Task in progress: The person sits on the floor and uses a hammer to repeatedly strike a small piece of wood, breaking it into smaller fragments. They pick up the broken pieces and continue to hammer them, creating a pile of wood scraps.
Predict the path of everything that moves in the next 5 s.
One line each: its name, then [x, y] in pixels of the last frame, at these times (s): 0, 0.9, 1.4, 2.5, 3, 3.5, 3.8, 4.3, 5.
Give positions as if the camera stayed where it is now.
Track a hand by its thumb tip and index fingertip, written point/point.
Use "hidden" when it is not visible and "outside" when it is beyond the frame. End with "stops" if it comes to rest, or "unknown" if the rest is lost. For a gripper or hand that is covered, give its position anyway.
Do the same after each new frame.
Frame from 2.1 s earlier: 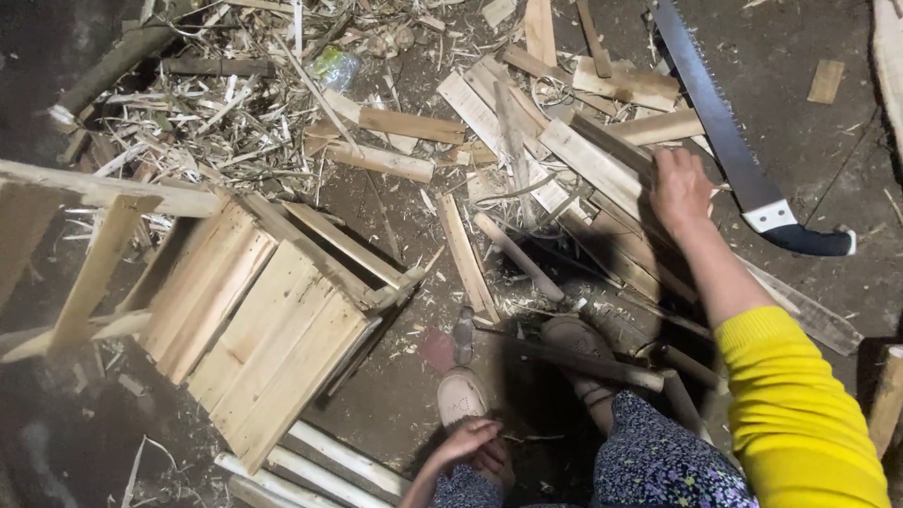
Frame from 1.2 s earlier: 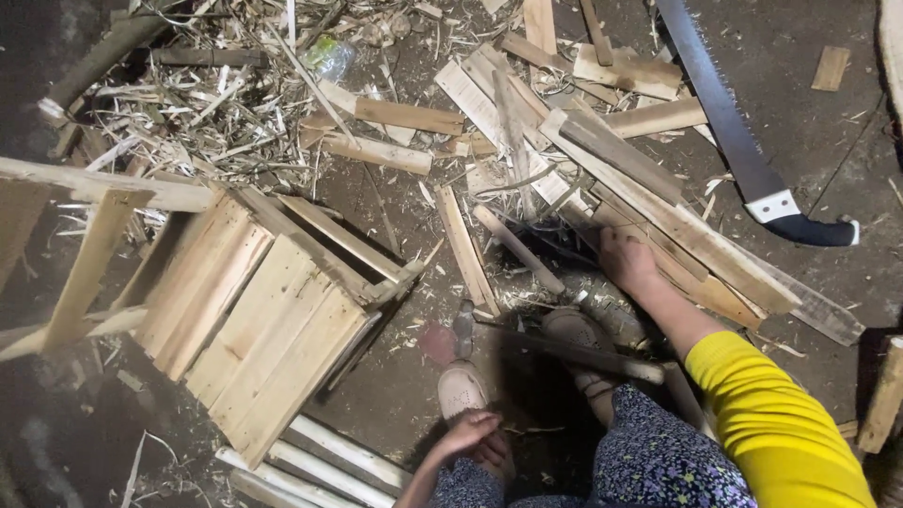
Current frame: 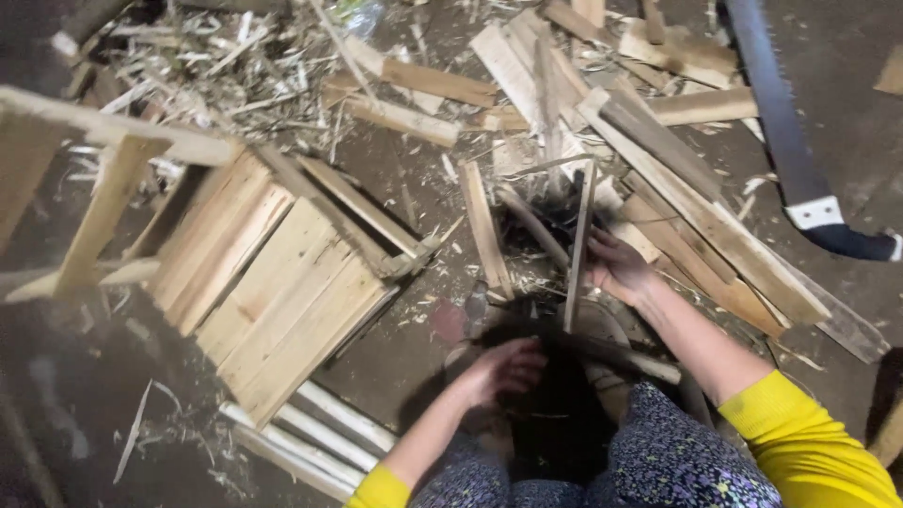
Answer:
hammer with wooden handle: [564, 343] [548, 335] [542, 331] [593, 294] [574, 281] [559, 279] [562, 275] [530, 272] [523, 282]
short brown wooden slat: [580, 247] [505, 293] [496, 283] [494, 299] [494, 310] [502, 310] [518, 297] [506, 290] [509, 286]
left hand: [520, 343]/[536, 342] [501, 331]/[504, 333] [487, 334]/[489, 323] [480, 350]/[483, 343] [491, 358]/[487, 349] [495, 356]/[492, 347] [515, 346]/[513, 337] [522, 351]/[513, 326] [522, 342]/[513, 322]
right hand: [590, 242]/[578, 229] [563, 341]/[563, 324] [573, 350]/[564, 322] [611, 336]/[615, 311] [598, 325]/[600, 299] [588, 312]/[588, 284] [587, 318]/[593, 286] [558, 306]/[565, 273] [554, 309]/[550, 268]

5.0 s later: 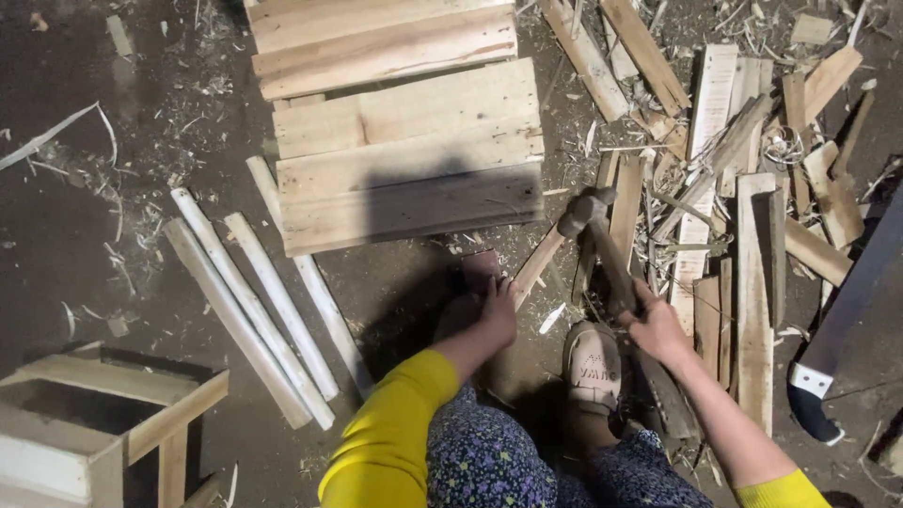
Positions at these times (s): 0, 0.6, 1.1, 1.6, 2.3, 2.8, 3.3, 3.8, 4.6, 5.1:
hammer with wooden handle: [621, 286] [629, 276] [630, 264] [630, 263] [616, 274] [615, 286] [600, 287] [616, 277] [636, 291] [626, 291]
left hand: [512, 322]/[511, 299] [516, 328]/[510, 297] [514, 317]/[515, 297] [515, 315]/[517, 298] [514, 316]/[517, 298] [509, 313]/[512, 301] [511, 316]/[514, 299] [509, 316]/[514, 299] [526, 327]/[522, 283] [520, 296]/[513, 283]
right hand: [615, 324]/[627, 287] [621, 304]/[631, 267] [625, 290]/[632, 257] [624, 296]/[632, 262] [610, 307]/[617, 265] [621, 325]/[623, 277] [609, 333]/[613, 279] [610, 323]/[623, 284] [634, 321]/[643, 301] [628, 340]/[641, 322]

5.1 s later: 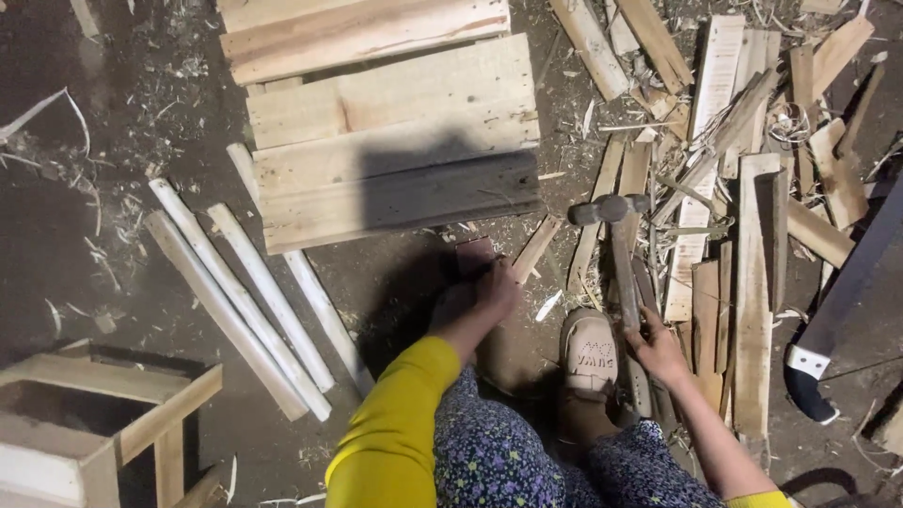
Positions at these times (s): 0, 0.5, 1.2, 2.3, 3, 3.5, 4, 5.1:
hammer with wooden handle: [625, 282] [658, 302] stops
short brown wooden slat: [529, 258] [587, 312] [633, 320] [654, 285] [667, 302] [637, 309] [623, 310] [820, 244]
left hand: [517, 287]/[510, 273] [563, 335]/[562, 315] [590, 358]/[589, 339] [564, 292]/[557, 253] [564, 295]/[568, 277] [547, 296]/[551, 290] [539, 294]/[536, 284] [482, 344]/[474, 350]
right hand: [626, 331]/[640, 311] [655, 303]/[653, 286] [656, 305]/[645, 300] [710, 313]/[709, 290] [721, 327]/[717, 306] [693, 328]/[684, 312] [681, 325]/[671, 314] [805, 306]/[792, 291]

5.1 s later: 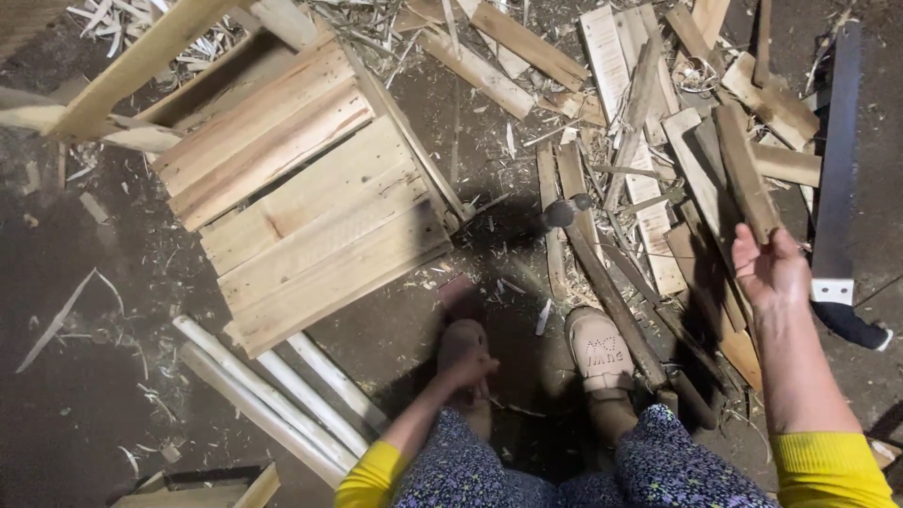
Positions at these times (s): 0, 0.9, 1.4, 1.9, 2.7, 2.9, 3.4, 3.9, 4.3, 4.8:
hammer with wooden handle: [600, 282] [602, 280] [578, 273] [521, 251] stops
flat tan wooden slat: [578, 198] [578, 198] [578, 198] [578, 198] [582, 205] [603, 195] [693, 134] [687, 129] stops
short pale round dowel: hidden hidden hidden hidden hidden [585, 230] [585, 230] [585, 230] [579, 225] [566, 220]
right hand: [780, 231]/[763, 219] [614, 327]/[631, 314] [579, 323]/[594, 312] [545, 293]/[553, 284] [612, 254]/[604, 249] [638, 257]/[631, 248] [676, 238]/[670, 236] [588, 291]/[607, 277] [575, 286]/[591, 276] [559, 286]/[577, 276]

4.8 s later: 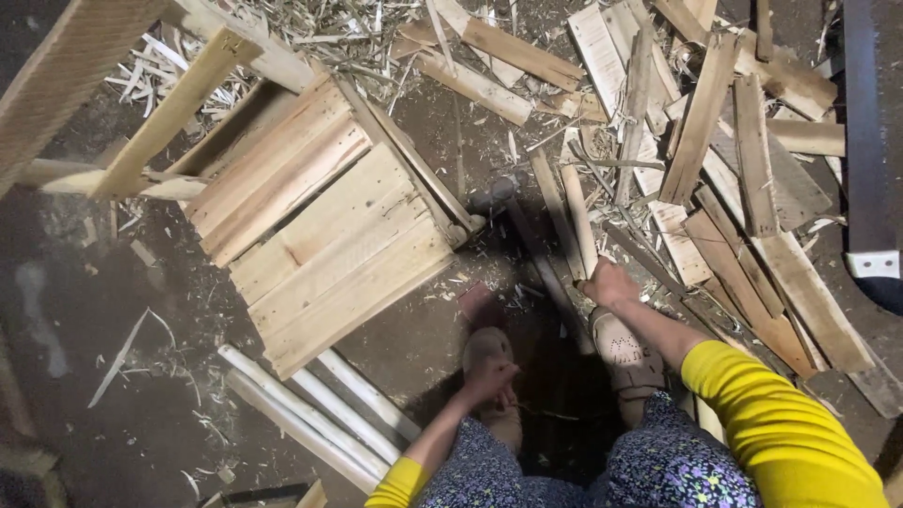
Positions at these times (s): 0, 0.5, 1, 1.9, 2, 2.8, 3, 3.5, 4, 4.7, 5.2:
short pale round dowel: [580, 222] [606, 236] [731, 137] [796, 117] stops
narrow wooden strip: [559, 216] [580, 229] [707, 96] [762, 63] stops
long dark blade with wooden handle: [674, 294] [674, 294] [674, 294] [674, 294] [689, 302] [757, 211] [749, 181] stops
knife with thick pale wooden handle: hidden hidden [729, 388] [729, 388] [729, 388] [729, 388] [729, 388] [729, 388] [703, 374] [775, 170] [765, 156]
right hand: [580, 289]/[599, 277] [614, 295]/[620, 288] [718, 217]/[725, 201] [696, 336]/[710, 328] [701, 338]/[717, 337] [744, 240]/[724, 255] [737, 215]/[729, 221] [740, 327]/[746, 325] [711, 400]/[728, 389] [775, 213]/[788, 214] [785, 176]/[792, 169]

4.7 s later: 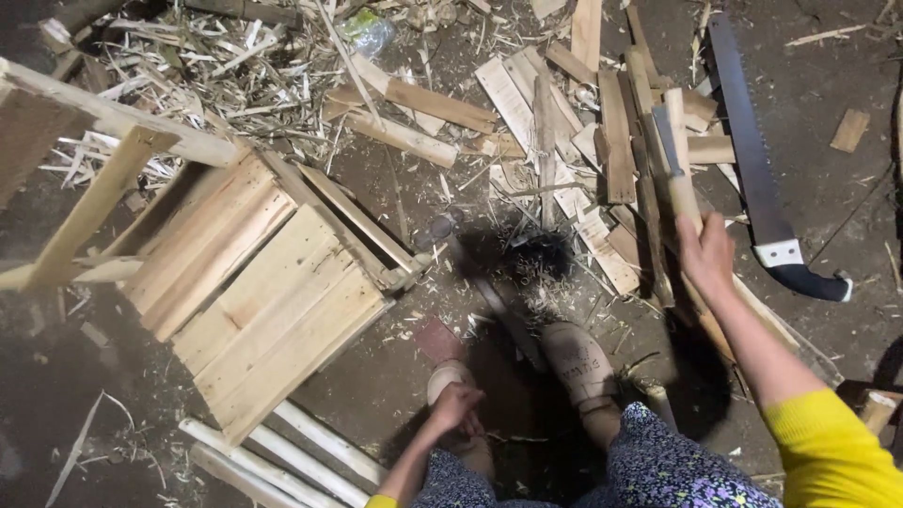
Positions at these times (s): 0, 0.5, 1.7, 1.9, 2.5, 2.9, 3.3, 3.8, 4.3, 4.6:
thin grey wooden slat: [545, 151] [545, 151] [545, 151] [550, 152] [570, 153] [580, 151] [574, 153] [585, 122] stops
right hand: [685, 221]/[700, 220] [684, 189]/[689, 181] [552, 239]/[589, 256] [548, 232]/[583, 247] [563, 228]/[571, 242] [549, 223]/[575, 246] [560, 233]/[573, 242] [582, 199]/[594, 193] [592, 235]/[609, 219] [592, 235]/[607, 212]

